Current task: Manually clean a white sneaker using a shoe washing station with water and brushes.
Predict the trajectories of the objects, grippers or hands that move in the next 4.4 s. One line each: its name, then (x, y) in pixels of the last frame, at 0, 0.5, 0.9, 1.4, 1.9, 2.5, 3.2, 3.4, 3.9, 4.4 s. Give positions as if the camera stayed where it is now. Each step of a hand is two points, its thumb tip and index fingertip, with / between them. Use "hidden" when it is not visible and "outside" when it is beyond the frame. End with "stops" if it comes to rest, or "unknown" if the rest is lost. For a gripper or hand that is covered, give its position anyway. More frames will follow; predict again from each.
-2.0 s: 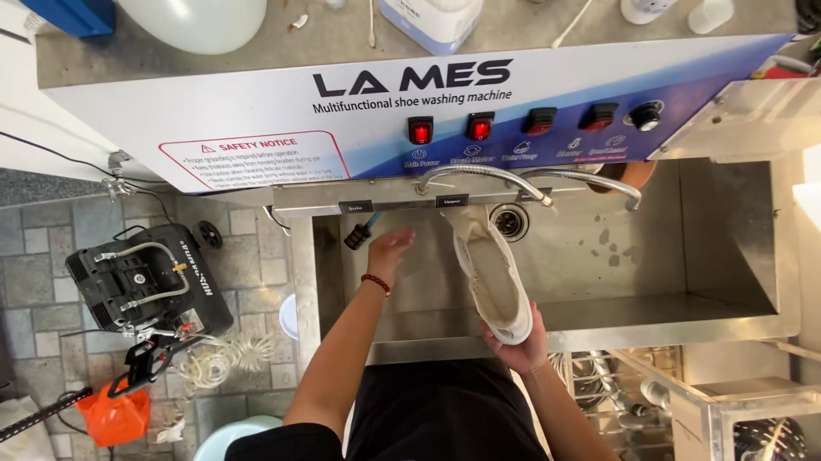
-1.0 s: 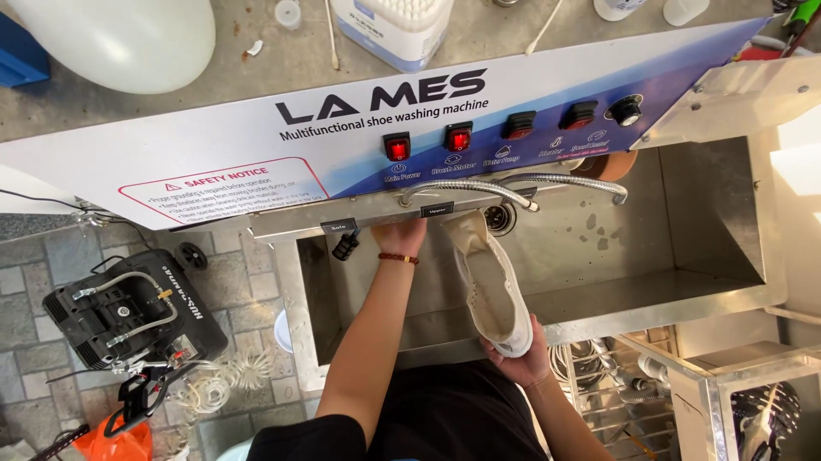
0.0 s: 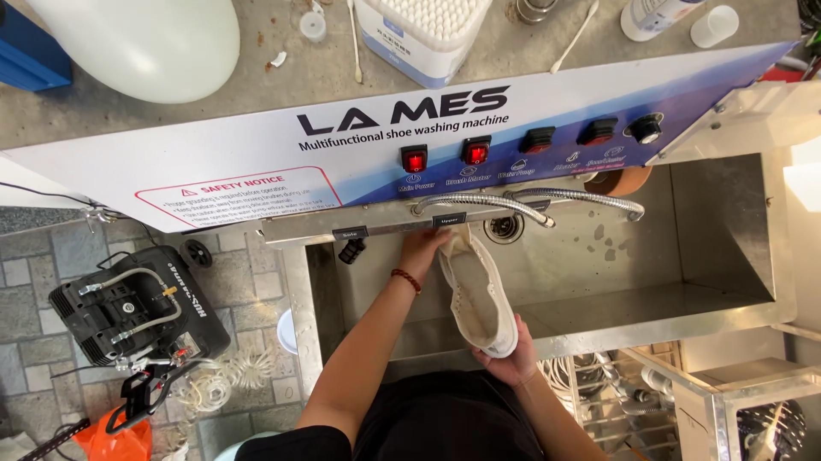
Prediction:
white high-top sneaker: (480, 292) (475, 286) (454, 276) (456, 278) (448, 285) (450, 273) (452, 294) (451, 293) (460, 300) (465, 309)
left hand: (446, 231)/(447, 228) (425, 210)/(432, 208) (403, 206)/(407, 201) (413, 224)/(410, 213) (414, 234)/(414, 214) (417, 218)/(412, 204) (425, 235)/(427, 212) (427, 234)/(434, 225) (430, 232)/(428, 209) (437, 238)/(438, 219)
right hand: (518, 312)/(482, 309) (512, 307)/(479, 303) (492, 289)/(458, 287) (492, 293)/(450, 294) (480, 278)/(449, 279) (479, 272)/(443, 273) (485, 298)/(450, 298) (483, 298)/(448, 299) (492, 307)/(459, 304) (497, 319)/(463, 316)

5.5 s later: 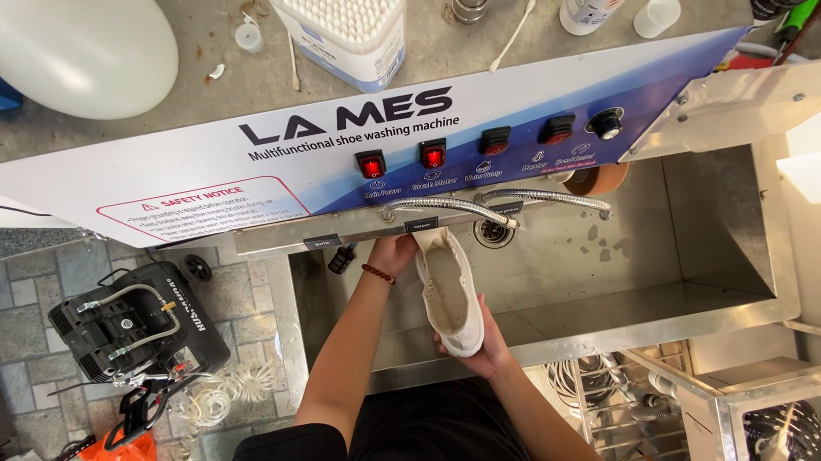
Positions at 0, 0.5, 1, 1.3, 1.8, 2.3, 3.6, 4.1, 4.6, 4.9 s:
white high-top sneaker: (450, 289) (442, 279) (440, 265) (442, 265) (454, 293) (470, 314) (522, 328) (660, 329) (811, 217) outside
left hand: (406, 220)/(412, 212) (410, 214)/(410, 212) (365, 202)/(385, 189) (364, 200)/(386, 185) (410, 232)/(415, 224) (426, 259)/(426, 239) (464, 327)/(468, 324) (628, 350)/(637, 326) (779, 205)/(779, 187) outside
right hand: (483, 294)/(443, 300) (474, 275)/(437, 283) (473, 254)/(433, 264) (472, 252)/(432, 258) (490, 296)/(453, 295) (511, 321)/(477, 321) (531, 385)/(564, 330) (675, 361)/(664, 328) (792, 286)/outside outside

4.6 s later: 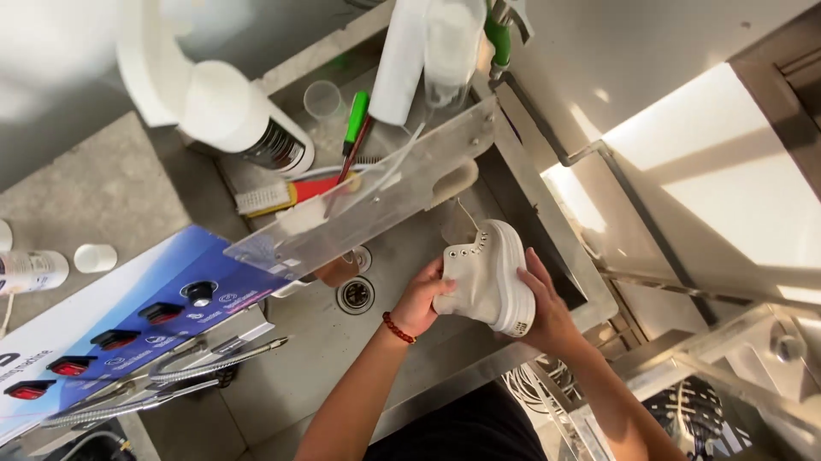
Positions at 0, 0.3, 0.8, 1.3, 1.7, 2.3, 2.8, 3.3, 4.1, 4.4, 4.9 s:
white high-top sneaker: (488, 277) (528, 235) (484, 191) (528, 162) (480, 190) (467, 209) (462, 203) (468, 196) (483, 191) (476, 200) (469, 191)
left hand: (454, 280)/(464, 253) (499, 227)/(477, 183) (449, 194)/(442, 189) (503, 152)/(495, 123) (437, 193)/(431, 179) (464, 212)/(441, 162) (462, 208)/(435, 169) (460, 210)/(437, 159) (472, 200)/(453, 160) (464, 208)/(443, 168) (453, 214)/(434, 175)
right hand: (500, 345)/(522, 265) (537, 248)/(536, 205) (493, 162)/(480, 159) (543, 138)/(536, 115) (485, 159)/(486, 142) (472, 189)/(462, 173) (472, 184)/(458, 175) (473, 186)/(462, 164) (486, 167)/(473, 162) (482, 172)/(468, 169) (467, 187)/(461, 151)

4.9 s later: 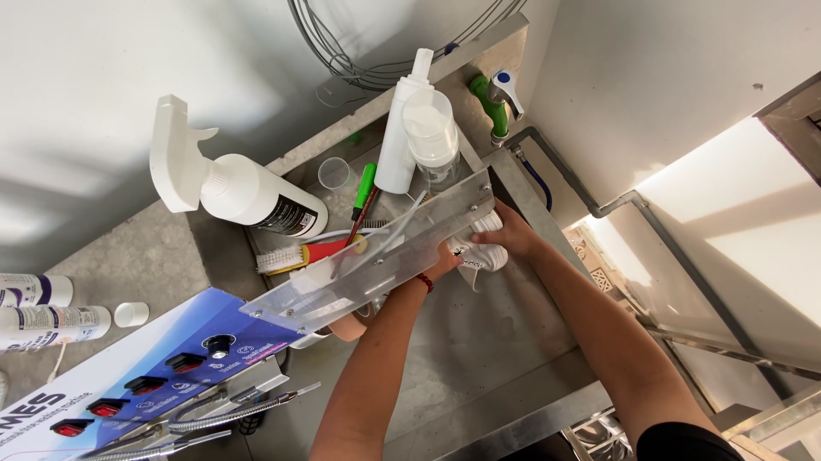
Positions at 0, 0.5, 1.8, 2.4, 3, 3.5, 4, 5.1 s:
white high-top sneaker: (478, 241) (471, 238) (483, 241) (492, 241) (477, 247) (468, 253) (451, 254) (443, 261)
left hand: (462, 262)/(447, 220) (461, 260)/(444, 227) (460, 258)/(443, 216) (439, 254)/(439, 229) (466, 268)/(446, 224) (459, 261)/(435, 220) (434, 257)/(420, 237) (428, 293)/(412, 267)
right hand: (473, 240)/(474, 200) (474, 244)/(474, 197) (490, 229)/(484, 201) (505, 220)/(498, 199) (472, 238)/(469, 203) (449, 243)/(465, 193) (439, 258)/(434, 234) (481, 201)/(466, 211)

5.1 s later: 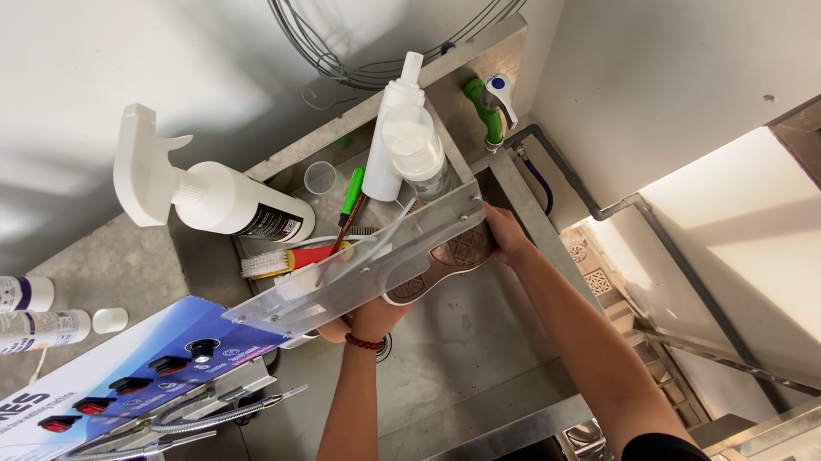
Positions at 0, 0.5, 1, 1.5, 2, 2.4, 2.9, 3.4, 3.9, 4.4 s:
white high-top sneaker: (439, 260) (446, 256) (463, 262) (457, 252) (464, 235) (463, 249) (459, 263) (500, 248) (514, 266) (497, 248)
left hand: (423, 291)/(406, 265) (434, 288)/(416, 255) (435, 257)/(431, 242) (413, 239)/(404, 227) (421, 240)/(412, 228) (424, 243)/(419, 232) (427, 261)/(414, 241) (473, 277)/(475, 275) (525, 332)/(519, 331) (479, 261)/(469, 256)
right hand: (479, 200)/(464, 209) (488, 204)/(474, 209) (507, 195)/(497, 208) (476, 211)/(491, 197) (468, 197)/(470, 180) (462, 208)/(463, 191) (449, 234)/(455, 210) (498, 232)/(501, 209) (549, 259)/(525, 250) (511, 222)/(512, 212)

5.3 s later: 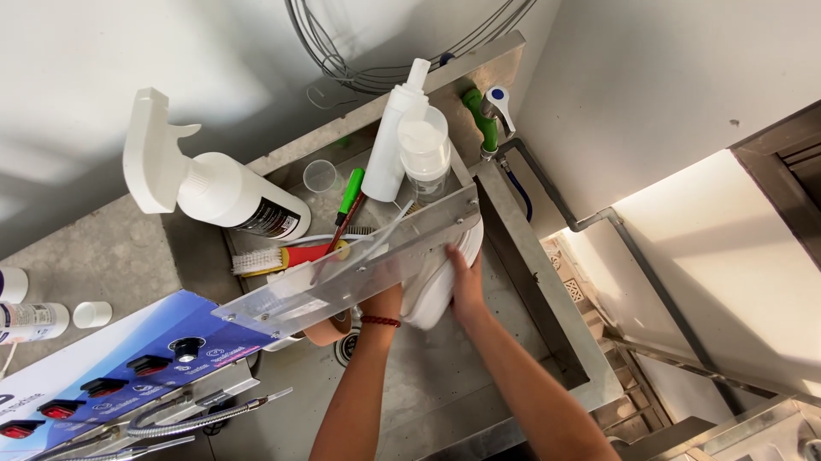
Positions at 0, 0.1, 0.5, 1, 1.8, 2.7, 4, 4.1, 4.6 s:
white high-top sneaker: (439, 271) (433, 277) (442, 268) (495, 269) (494, 227) (464, 254) (420, 255) stops
left hand: (395, 262)/(390, 263) (389, 256)/(381, 259) (389, 266)/(383, 262) (468, 307)/(467, 279) (435, 219)/(421, 214) (404, 242)/(395, 234) (389, 250)/(375, 240) (388, 251)/(374, 240) (371, 251)/(366, 241)
right hand: (448, 248)/(467, 237) (440, 259)/(465, 247) (454, 253)/(472, 235) (500, 222)/(487, 236) (488, 211)/(493, 182) (459, 219)/(458, 193) (440, 252)/(434, 222) (439, 251)/(432, 221) (439, 250)/(434, 214)

